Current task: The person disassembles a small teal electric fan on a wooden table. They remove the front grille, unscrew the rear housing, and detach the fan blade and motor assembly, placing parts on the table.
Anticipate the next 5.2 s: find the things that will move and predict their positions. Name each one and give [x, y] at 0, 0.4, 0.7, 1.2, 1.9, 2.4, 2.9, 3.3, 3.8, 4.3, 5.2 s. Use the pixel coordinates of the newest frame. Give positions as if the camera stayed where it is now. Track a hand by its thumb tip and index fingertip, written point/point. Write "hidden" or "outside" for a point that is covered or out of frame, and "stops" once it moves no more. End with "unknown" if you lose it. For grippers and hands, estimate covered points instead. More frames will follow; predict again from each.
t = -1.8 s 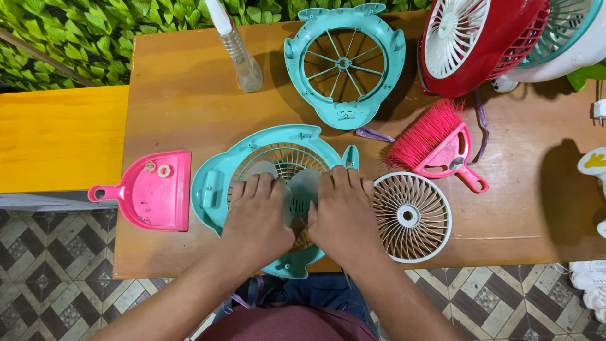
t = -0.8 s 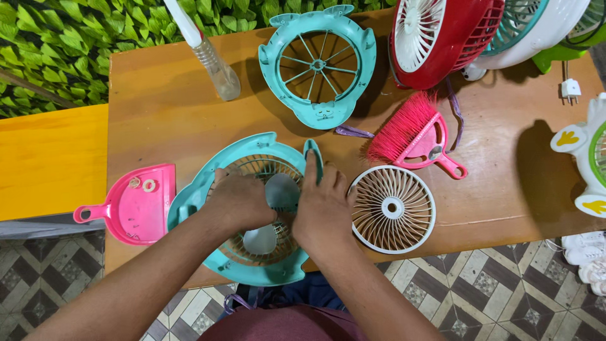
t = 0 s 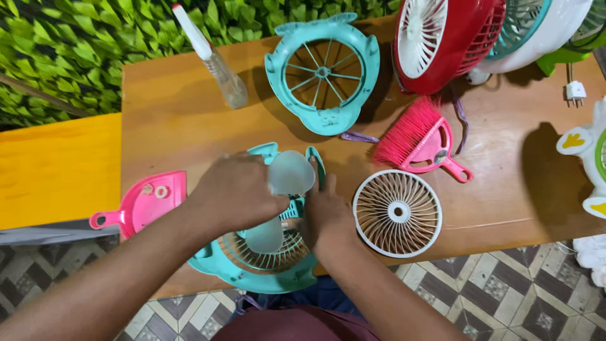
teal fan rear housing with motor: [263, 218] [260, 212] [260, 212] [258, 218] [250, 217] [256, 213] [253, 214] [251, 215] stops
translucent three-blade fan propeller: [270, 194] [257, 208] [267, 216] [383, 150] [339, 158] stops
yellow and black screwdriver: hidden hidden [334, 214] [334, 214] [334, 214] [335, 207] [386, 184] [348, 195] [276, 219] [269, 229] hidden
left hand: [275, 200]/[260, 192] [268, 206]/[241, 215] [269, 200]/[247, 217] [221, 237]/[217, 235] [243, 243]/[234, 219] [264, 234]/[245, 199] [264, 234]/[241, 200] [260, 234]/[239, 202] [256, 234]/[236, 207] [261, 236]/[240, 208] [260, 238]/[241, 208]
right hand: [281, 228]/[317, 156] [289, 216]/[306, 196] [276, 232]/[269, 233] [386, 167]/[382, 166] [372, 177]/[380, 168] [340, 228]/[348, 215] [377, 190]/[382, 184] [353, 199]/[356, 190] [286, 227]/[289, 217] [275, 239]/[278, 223] [262, 241]/[277, 229]

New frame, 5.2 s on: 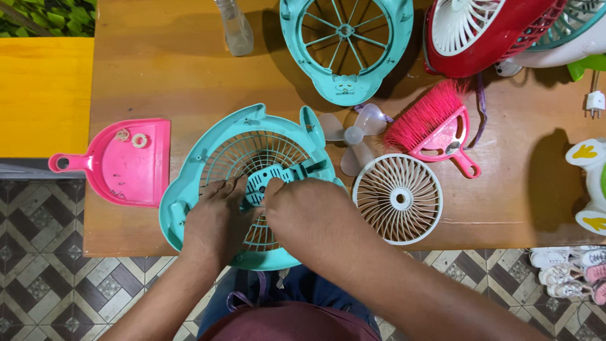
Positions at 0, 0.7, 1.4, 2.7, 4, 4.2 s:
left hand: [261, 211]/[242, 176] [250, 205]/[243, 176] [245, 210]/[244, 182] [261, 215]/[266, 208] [253, 217]/[260, 212] [255, 216]/[259, 208]
right hand: [272, 216]/[289, 204] [281, 232]/[273, 213] [294, 240]/[283, 227] [287, 232]/[281, 214] [289, 231]/[277, 212] [288, 235]/[272, 206]

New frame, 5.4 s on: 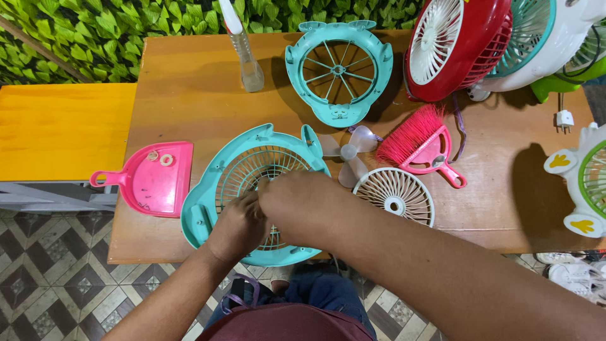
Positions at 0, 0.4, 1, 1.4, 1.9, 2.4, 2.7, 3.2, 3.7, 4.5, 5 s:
right hand: [284, 220]/[279, 196] [291, 217]/[290, 202] [291, 227]/[279, 197] [291, 223]/[288, 213] [284, 217]/[285, 210] [279, 218]/[267, 187] [264, 218]/[271, 204] [270, 216]/[275, 210] [267, 221]/[275, 200] [266, 219]/[264, 194] [275, 213]/[280, 196]

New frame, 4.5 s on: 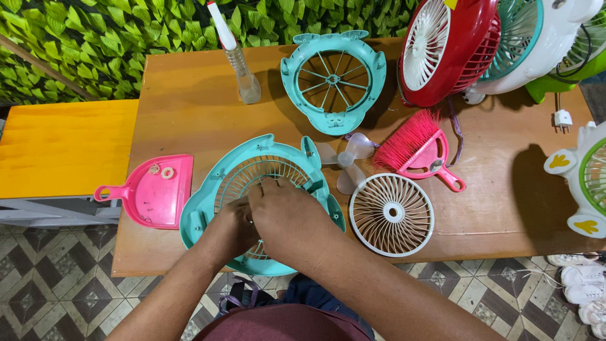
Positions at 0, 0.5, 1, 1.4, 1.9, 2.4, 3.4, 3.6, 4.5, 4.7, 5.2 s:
yellow and black screwdriver: hidden hidden hidden hidden hidden hidden [277, 167] [276, 161] [264, 176] [263, 175] hidden
left hand: [265, 225]/[268, 216] [265, 218]/[265, 216] [262, 215]/[266, 213] [263, 218]/[268, 211] [267, 219]/[269, 209] [267, 219]/[271, 209] [256, 193]/[259, 178] [251, 184]/[256, 167] [259, 204]/[261, 183] [259, 203]/[261, 183] [263, 210]/[264, 194]
right hand: [265, 228]/[262, 203] [274, 222]/[279, 204] [268, 212]/[275, 197] [263, 214]/[275, 199] [262, 212]/[280, 199] [261, 213]/[279, 200] [269, 175]/[281, 172] [267, 165]/[281, 162] [262, 183]/[269, 175] [260, 182]/[269, 174] [246, 184]/[268, 191]

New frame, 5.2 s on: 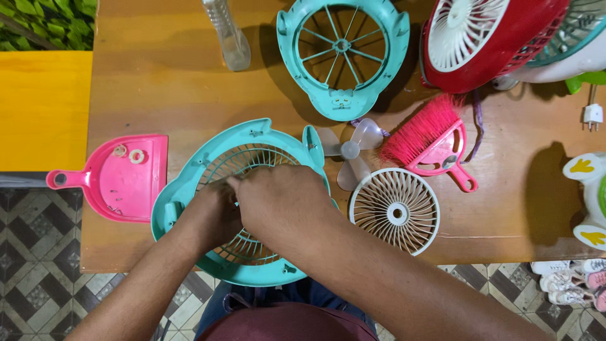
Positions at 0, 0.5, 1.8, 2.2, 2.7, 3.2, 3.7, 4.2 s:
left hand: [254, 213]/[256, 193] [247, 195]/[248, 194] [203, 210]/[174, 185] [204, 207]/[181, 180] [242, 196]/[242, 195] [247, 200]/[252, 196] [245, 200]/[247, 198] [251, 197]/[255, 189]
right hand: [234, 194]/[261, 200] [253, 197]/[273, 178] [275, 204]/[274, 176] [265, 202]/[263, 197] [249, 199]/[255, 184] [240, 200]/[259, 197] [250, 215]/[241, 179] [258, 205]/[252, 192]

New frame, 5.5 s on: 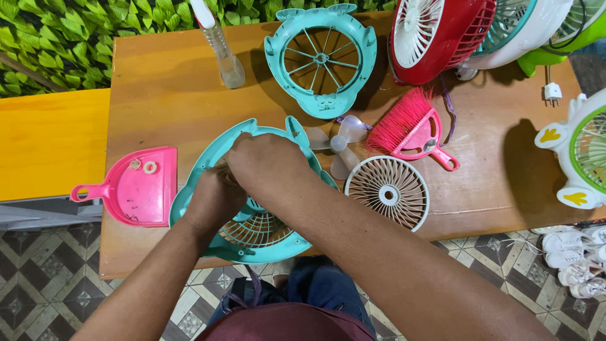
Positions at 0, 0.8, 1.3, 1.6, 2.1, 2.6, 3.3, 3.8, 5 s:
teal fan rear housing with motor: [249, 191] [252, 192] [253, 192] [252, 192] [255, 195] [254, 192] [251, 191] [254, 192] [265, 194]
yellow and black screwdriver: hidden hidden hidden hidden hidden hidden [253, 154] [254, 154] [338, 167]
left hand: [247, 179]/[249, 173] [256, 189]/[257, 173] [255, 190]/[257, 176] [237, 177]/[239, 180] [250, 182]/[252, 170] [247, 186]/[246, 179] [255, 182]/[254, 173] [248, 181]/[251, 177] [213, 202]/[208, 165]
right hand: [246, 173]/[251, 157] [251, 179]/[252, 157] [248, 180]/[246, 153] [251, 171]/[253, 153] [249, 174]/[254, 155] [241, 165]/[256, 151] [248, 159]/[260, 151] [243, 161]/[261, 145] [325, 160]/[333, 163]

